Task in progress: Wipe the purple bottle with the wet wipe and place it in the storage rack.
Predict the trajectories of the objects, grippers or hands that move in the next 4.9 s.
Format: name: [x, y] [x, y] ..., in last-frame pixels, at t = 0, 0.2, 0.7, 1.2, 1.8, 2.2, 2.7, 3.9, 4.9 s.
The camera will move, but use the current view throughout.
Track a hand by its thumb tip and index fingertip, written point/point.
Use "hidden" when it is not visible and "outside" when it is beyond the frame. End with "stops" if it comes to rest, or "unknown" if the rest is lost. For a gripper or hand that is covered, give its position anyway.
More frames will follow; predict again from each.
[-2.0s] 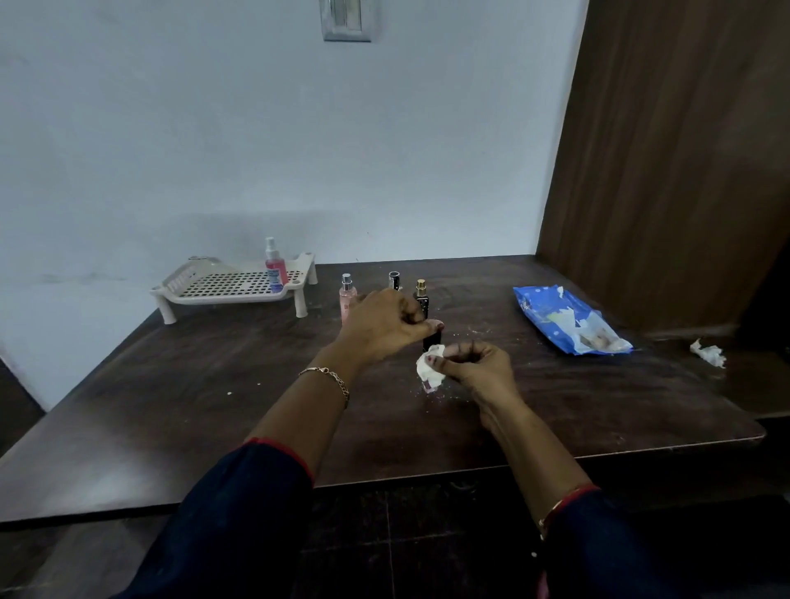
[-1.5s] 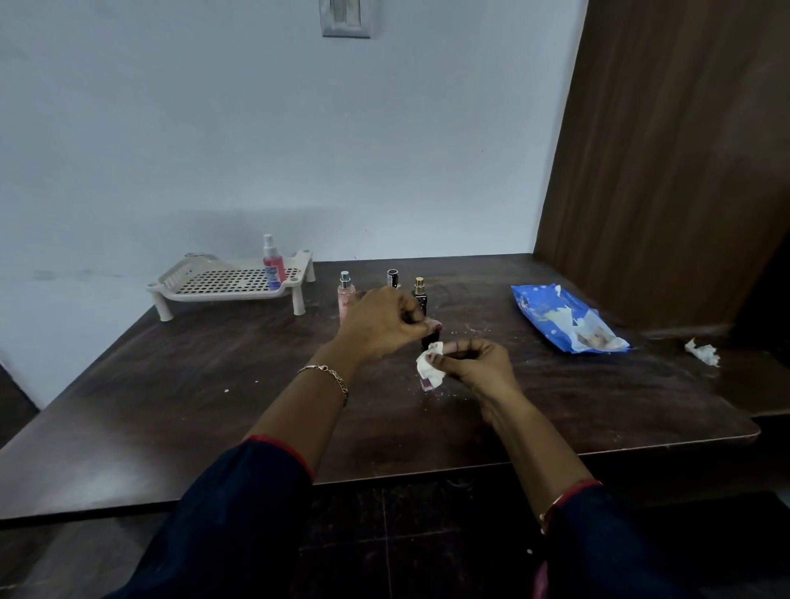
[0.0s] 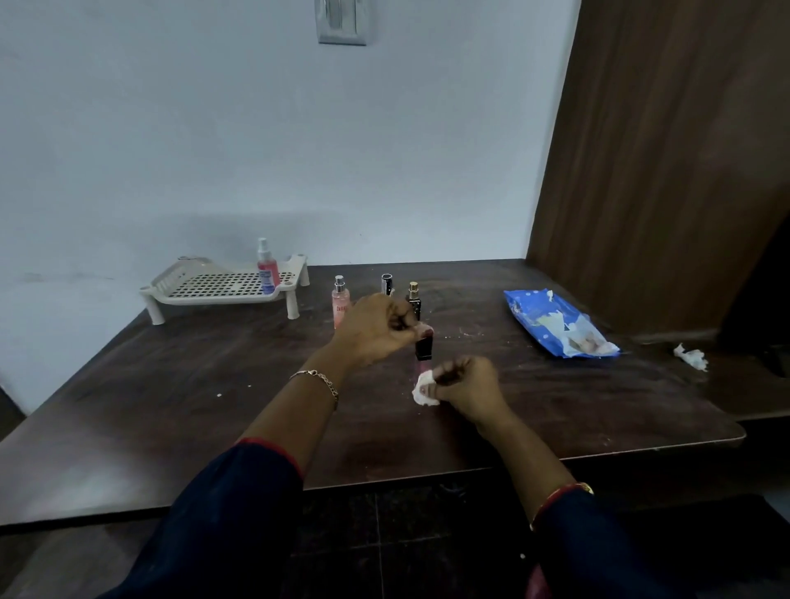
purple bottle with black cap: [425, 363] [424, 359] [415, 359] [417, 361] [415, 355] [414, 369] [416, 362] [411, 372] [397, 366]
crumpled white wet wipe: [425, 389] [425, 379] [418, 378] [418, 384] [417, 372] [418, 355] [415, 394] [430, 367] [436, 371]
left hand: [431, 330]/[415, 337] [425, 334]/[422, 330] [420, 325]/[418, 321] [423, 326]/[417, 324] [421, 326]/[415, 324] [425, 325]/[417, 323] [423, 325]/[416, 324] [399, 380]/[390, 352] [374, 383]/[358, 352]
right hand: [421, 393]/[433, 381] [423, 377]/[435, 369] [420, 372]/[430, 367] [420, 379]/[430, 376] [416, 366]/[426, 361] [418, 352]/[426, 345] [417, 395]/[430, 391] [436, 370]/[436, 365] [428, 363]/[424, 367]

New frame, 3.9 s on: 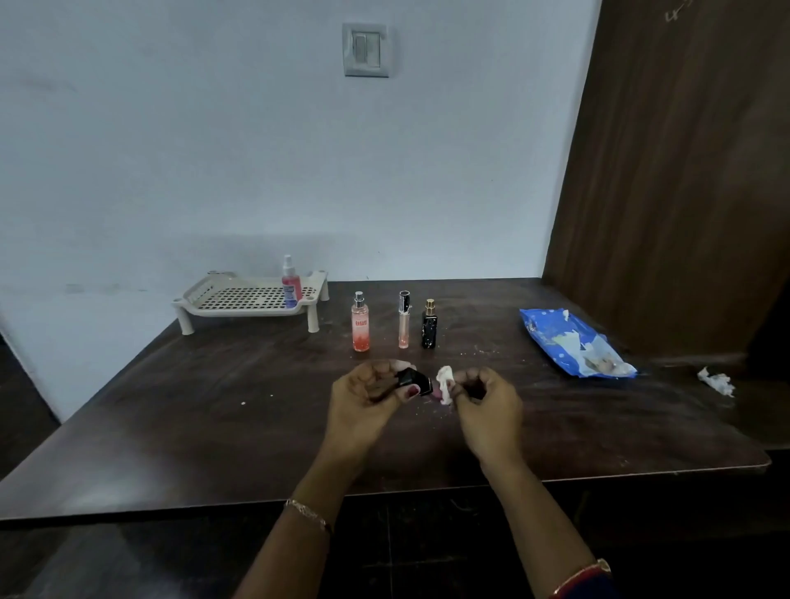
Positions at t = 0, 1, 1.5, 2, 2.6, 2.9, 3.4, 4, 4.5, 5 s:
purple bottle with black cap: [427, 387] [414, 380] [382, 381] [382, 365] [396, 373] [392, 366] [402, 384] [405, 388] [400, 378] [407, 375]
crumpled white wet wipe: [446, 383] [452, 387] [432, 391] [437, 357] [396, 361] [439, 352] [399, 363] [408, 371] [425, 374] [420, 355]
left hand: [416, 394]/[407, 366] [392, 395]/[377, 366] [411, 395]/[406, 371] [383, 383]/[397, 379] [393, 384]/[412, 373] [389, 381]/[407, 372] [401, 398]/[418, 377] [404, 400]/[419, 377] [398, 394]/[412, 374] [404, 387]/[421, 367]
right hand: [451, 386]/[451, 381] [444, 379]/[440, 382] [416, 387]/[420, 395] [436, 358]/[432, 350] [410, 370]/[393, 356] [453, 360]/[445, 353] [407, 372]/[395, 358] [415, 379]/[404, 363] [416, 368]/[413, 364] [419, 358]/[407, 347]

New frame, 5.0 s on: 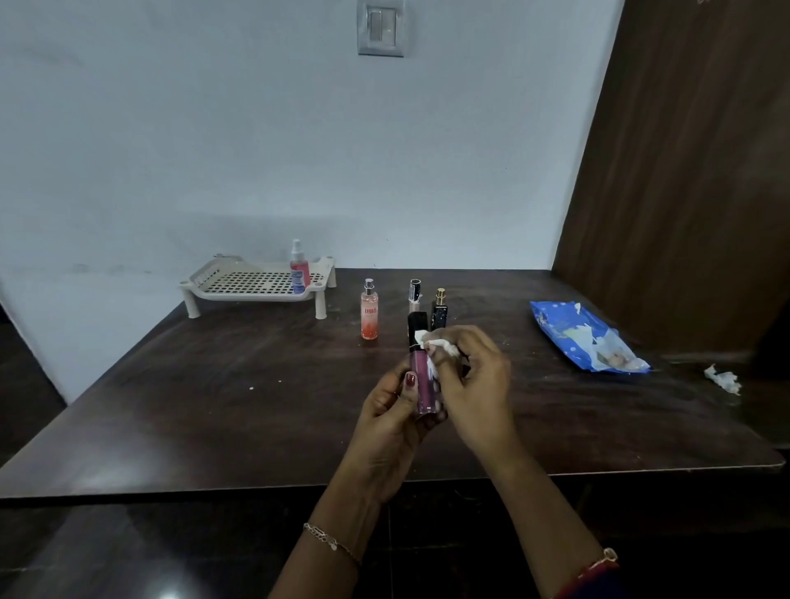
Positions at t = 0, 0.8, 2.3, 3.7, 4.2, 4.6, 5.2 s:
purple bottle with black cap: [421, 364] [418, 360] [409, 371] [394, 355] [401, 362] [401, 364] [393, 354]
crumpled white wet wipe: [436, 345] [435, 343] [428, 395] [414, 401] [442, 342] [395, 347] [416, 390]
left hand: [418, 377]/[435, 357] [415, 372]/[433, 352] [418, 375]/[432, 372] [396, 354]/[404, 340] [398, 358]/[411, 348] [404, 351]/[410, 336] [394, 350]/[402, 337]
right hand: [434, 347]/[423, 336] [441, 348]/[427, 333] [451, 409]/[421, 398] [439, 419]/[416, 407] [454, 336]/[438, 327] [413, 358]/[396, 343] [432, 412]/[416, 396]

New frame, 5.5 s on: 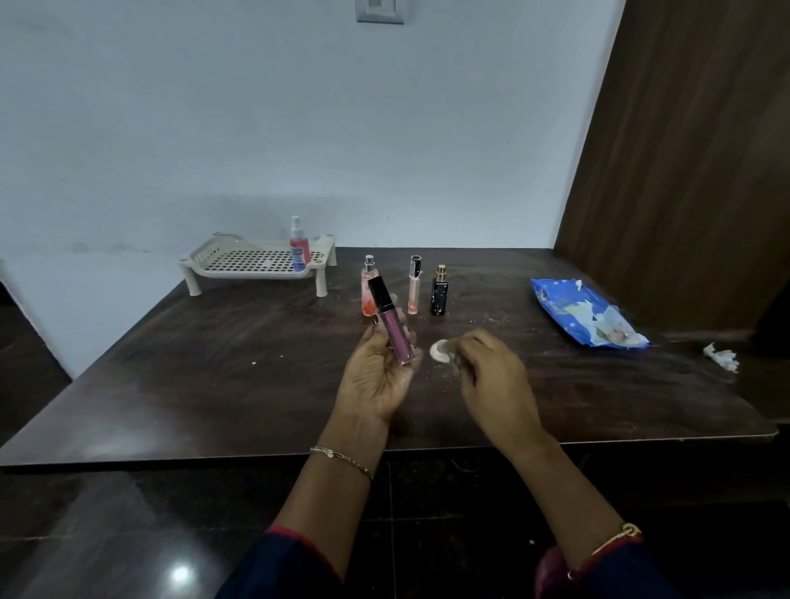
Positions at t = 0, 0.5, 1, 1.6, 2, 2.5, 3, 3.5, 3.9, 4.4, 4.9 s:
purple bottle with black cap: [391, 321] [405, 317] [408, 316] [413, 313] [406, 316] [399, 312] [399, 313] [400, 327] [401, 322] [400, 310] [402, 305]
left hand: [391, 318]/[400, 302] [402, 314]/[407, 311] [411, 315]/[411, 302] [417, 318]/[417, 296] [409, 317]/[413, 297] [403, 314]/[407, 296] [407, 318]/[408, 301] [405, 329]/[407, 309] [404, 323]/[407, 301] [408, 308]/[394, 304] [422, 297]/[395, 290]
right hand: [464, 361]/[442, 349] [418, 354]/[423, 349] [437, 353]/[440, 348] [441, 344]/[448, 341] [436, 337]/[444, 336] [435, 336]/[437, 334] [427, 338]/[426, 333] [426, 350]/[429, 350] [448, 348]/[458, 340] [443, 345]/[455, 337] [441, 334]/[448, 332]

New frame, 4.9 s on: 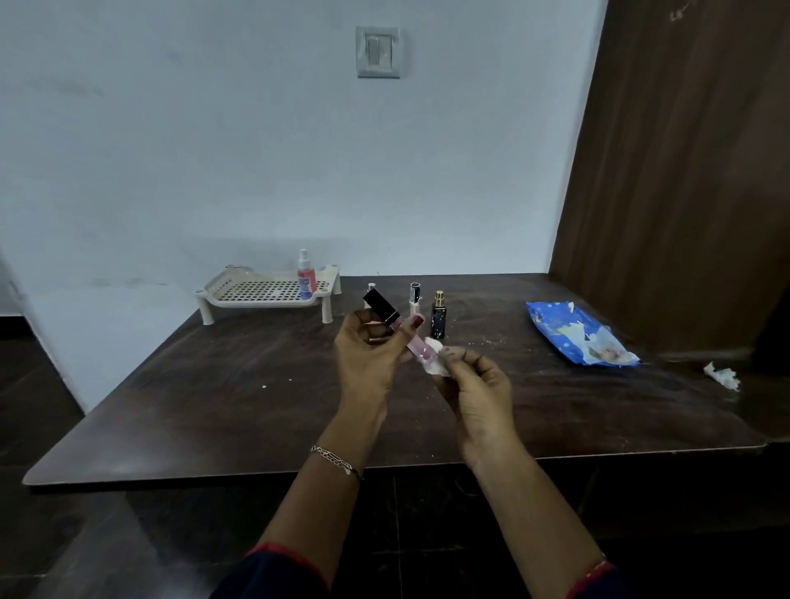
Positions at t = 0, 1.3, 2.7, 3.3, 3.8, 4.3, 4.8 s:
purple bottle with black cap: [401, 327] [361, 317] [374, 326] [367, 329] [282, 290] [275, 271] [287, 277]
crumpled white wet wipe: [436, 359] [391, 336] hidden [388, 345] [368, 334] [331, 314] [324, 315]
left hand: [419, 320]/[395, 314] [372, 298]/[361, 300] [384, 306]/[373, 307] [378, 315]/[366, 314] [292, 275]/[278, 275] [285, 268]/[272, 266] [296, 277]/[284, 271]
right hand: [437, 353]/[444, 351] [394, 353]/[388, 344] [403, 366]/[401, 361] [390, 364]/[386, 354] [361, 333]/[356, 331] [322, 310]/[321, 309] [317, 312]/[316, 312]

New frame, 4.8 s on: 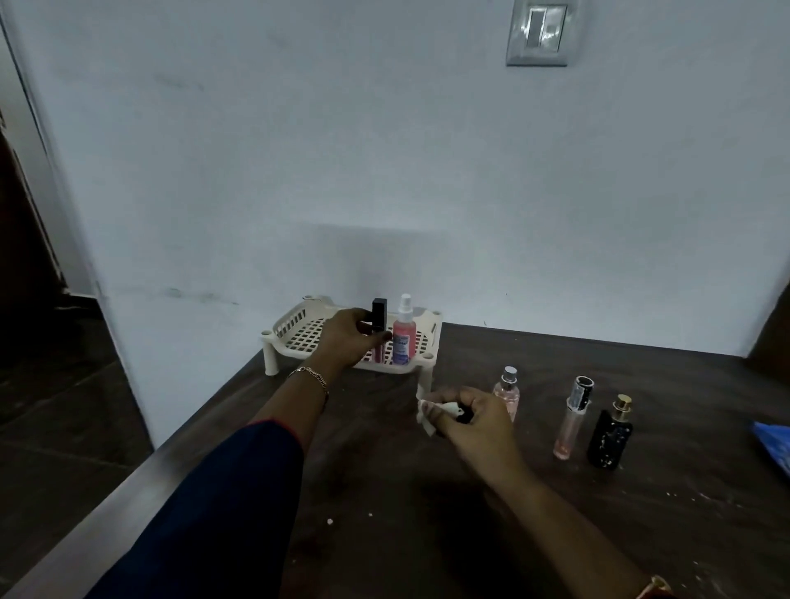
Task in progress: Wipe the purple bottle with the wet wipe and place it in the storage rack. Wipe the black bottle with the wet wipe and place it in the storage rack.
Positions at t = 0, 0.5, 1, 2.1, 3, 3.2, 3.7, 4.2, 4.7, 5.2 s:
crumpled white wet wipe: [433, 413] [455, 422] [588, 492] [783, 564] [695, 541] [645, 521] [632, 556] [629, 595] [635, 563] [638, 539]
black bottle with gold top: [610, 436] [610, 436] [610, 436] [632, 490] [611, 544] [605, 546] [588, 530] [588, 529] [602, 542] [615, 545]
left hand: [391, 333]/[375, 319] [388, 321]/[359, 293] [545, 339]/[540, 328] [661, 435]/[663, 432] [639, 509]/[638, 486] [626, 504]/[617, 479] [599, 497]/[587, 473] [597, 490]/[587, 468] [624, 493]/[620, 488] [645, 492]/[632, 489]
right hand: [422, 405]/[421, 404] [443, 410]/[443, 408] [577, 484]/[579, 479] [779, 560]/outside [702, 545]/[732, 568] [654, 536]/[671, 560] [655, 575]/[647, 580] outside [648, 564]/[647, 582] [660, 548]/[646, 554]

